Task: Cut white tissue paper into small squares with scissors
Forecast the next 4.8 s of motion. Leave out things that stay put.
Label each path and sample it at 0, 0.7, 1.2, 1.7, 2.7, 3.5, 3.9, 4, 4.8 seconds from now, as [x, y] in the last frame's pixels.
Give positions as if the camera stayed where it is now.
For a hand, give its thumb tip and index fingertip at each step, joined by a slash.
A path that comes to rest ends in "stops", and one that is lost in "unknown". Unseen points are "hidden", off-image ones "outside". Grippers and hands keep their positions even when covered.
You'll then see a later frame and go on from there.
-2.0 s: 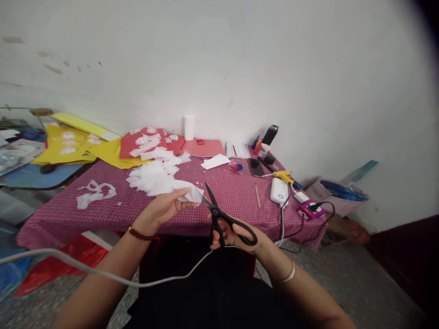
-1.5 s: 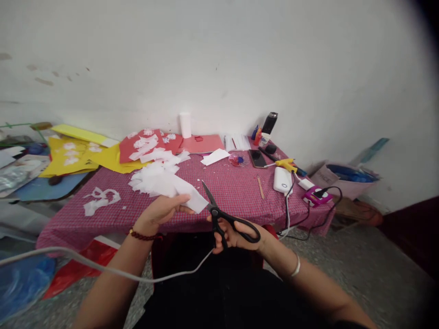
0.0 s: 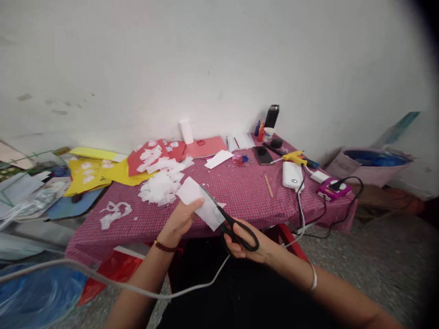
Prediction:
black-handled scissors: [228, 218] [227, 218] [230, 213] [233, 220] hidden [240, 199] stops
white tissue paper piece: [201, 203] [198, 197] [203, 209] [213, 215] [190, 202] [197, 211] [198, 215] [199, 212] [203, 179]
left hand: [205, 198]/[203, 189] [200, 194]/[199, 190] [204, 209]/[205, 204] [215, 218]/[215, 197] [190, 201]/[193, 196] [201, 212]/[200, 213] [202, 214]/[203, 213] [202, 215]/[203, 214] [195, 177]/[191, 179]

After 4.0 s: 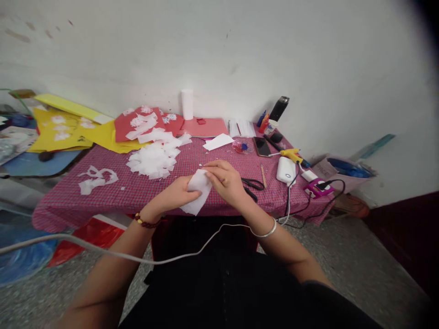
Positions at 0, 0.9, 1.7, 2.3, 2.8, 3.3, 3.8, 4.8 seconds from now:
white tissue paper piece: [198, 191] [202, 159] [216, 163] [211, 157] [189, 168] [180, 178] [193, 188] [202, 198]
left hand: [199, 194]/[201, 193] [193, 156]/[189, 157] [203, 160]/[197, 159] [218, 162]/[217, 159] [180, 165]/[182, 162] [164, 171]/[171, 163] [181, 185]/[182, 183] [177, 192]/[173, 198]
right hand: [207, 172]/[200, 172] [227, 152]/[222, 152] [224, 162]/[222, 152] [213, 159]/[212, 149] [239, 155]/[233, 147] [210, 172]/[194, 182] [205, 190]/[205, 187] [228, 197]/[226, 200]

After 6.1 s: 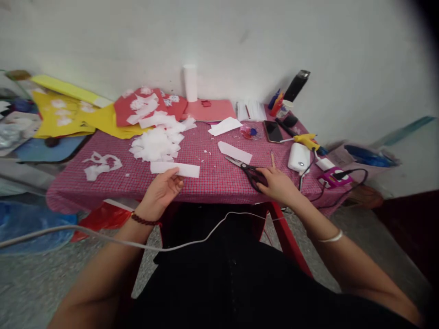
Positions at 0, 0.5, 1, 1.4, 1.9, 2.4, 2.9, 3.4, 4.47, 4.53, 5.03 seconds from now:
black-handled scissors: [248, 170] [251, 188] [227, 195] [227, 197] [225, 200] [223, 198] [223, 197] [228, 197] [221, 194] [221, 194] [239, 175]
white tissue paper piece: [176, 169] [172, 170] [174, 169] [176, 171] [179, 175] [182, 174] [186, 172] [200, 181] [208, 195] [207, 195] [169, 144]
left hand: [179, 170]/[174, 166] [175, 171]/[169, 169] [174, 168]/[171, 164] [178, 168]/[174, 166] [186, 176]/[186, 174] [187, 177]/[186, 171] [189, 172]/[183, 171] [204, 182]/[203, 182] [210, 196]/[205, 202] [210, 196]/[205, 202] [179, 142]/[174, 135]
right hand: [256, 181]/[254, 169] [249, 194]/[241, 177] [246, 209]/[225, 203] [245, 210]/[223, 202] [245, 210]/[220, 204] [241, 208]/[224, 208] [242, 207]/[219, 206] [238, 201]/[224, 209] [232, 203]/[217, 206] [229, 203]/[216, 207] [240, 191]/[237, 173]

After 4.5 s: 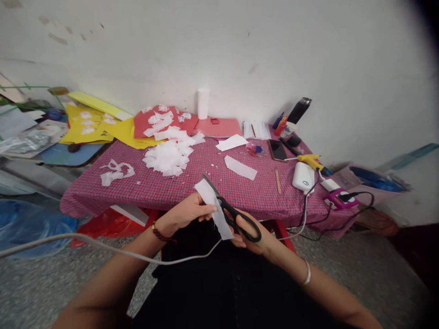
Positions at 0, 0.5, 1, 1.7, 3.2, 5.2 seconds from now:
black-handled scissors: [229, 207] [247, 190] [254, 188] [264, 171] [256, 171] [256, 171]
white tissue paper piece: [214, 207] [182, 156] hidden hidden hidden hidden
white tissue paper piece: [241, 168] [241, 168] [241, 168] [234, 159] [208, 146] [205, 157]
left hand: [217, 208]/[212, 214] [191, 155]/[187, 149] [226, 147]/[225, 141] [232, 154]/[231, 152] [199, 140]/[198, 141] [184, 148]/[182, 146]
right hand: [236, 217]/[223, 220] [246, 206]/[244, 188] [259, 200]/[251, 185] [263, 183]/[264, 171] [222, 144]/[222, 147] [214, 163]/[213, 158]

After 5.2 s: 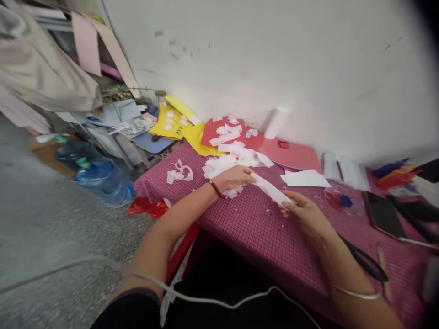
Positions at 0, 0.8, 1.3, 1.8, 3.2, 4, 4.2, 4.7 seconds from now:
black-handled scissors: [357, 256] [357, 256] [357, 256] [343, 239] [302, 235] [312, 232] [316, 232] [318, 238]
white tissue paper piece: [271, 190] [281, 202] [285, 201] [279, 174] [270, 172] [284, 183] [284, 182] [282, 186]
left hand: [253, 173]/[252, 171] [274, 192]/[271, 189] [277, 189]/[277, 184] [275, 171]/[272, 167] [271, 170]/[267, 167] [291, 186]/[285, 178] [292, 189]/[289, 178] [287, 191]/[289, 179]
right hand: [282, 203]/[280, 193] [286, 207]/[291, 212] [291, 210]/[292, 209] [345, 262]/[342, 242] [305, 252]/[287, 238] [318, 247]/[294, 236] [323, 248]/[299, 237] [327, 254]/[298, 238]

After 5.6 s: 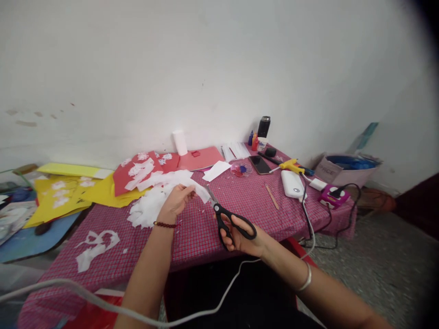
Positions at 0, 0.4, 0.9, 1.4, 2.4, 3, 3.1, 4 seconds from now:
black-handled scissors: [221, 211] [221, 211] [223, 209] [224, 212] [222, 211] [228, 211] [228, 212] [238, 203]
white tissue paper piece: [197, 188] [200, 193] [205, 197] [205, 199] [207, 200] [218, 207] [218, 207] [191, 200]
left hand: [197, 188]/[194, 192] [203, 193]/[199, 198] [208, 201]/[207, 200] [209, 200]/[209, 195] [200, 187]/[201, 191] [211, 198]/[208, 205] [211, 198]/[209, 205] [188, 184]/[186, 184]
right hand: [233, 216]/[221, 220] [232, 216]/[219, 219] [233, 213]/[224, 221] [231, 217]/[224, 222] [233, 218]/[222, 220] [233, 215]/[224, 222] [232, 215]/[225, 222] [246, 210]/[239, 201]

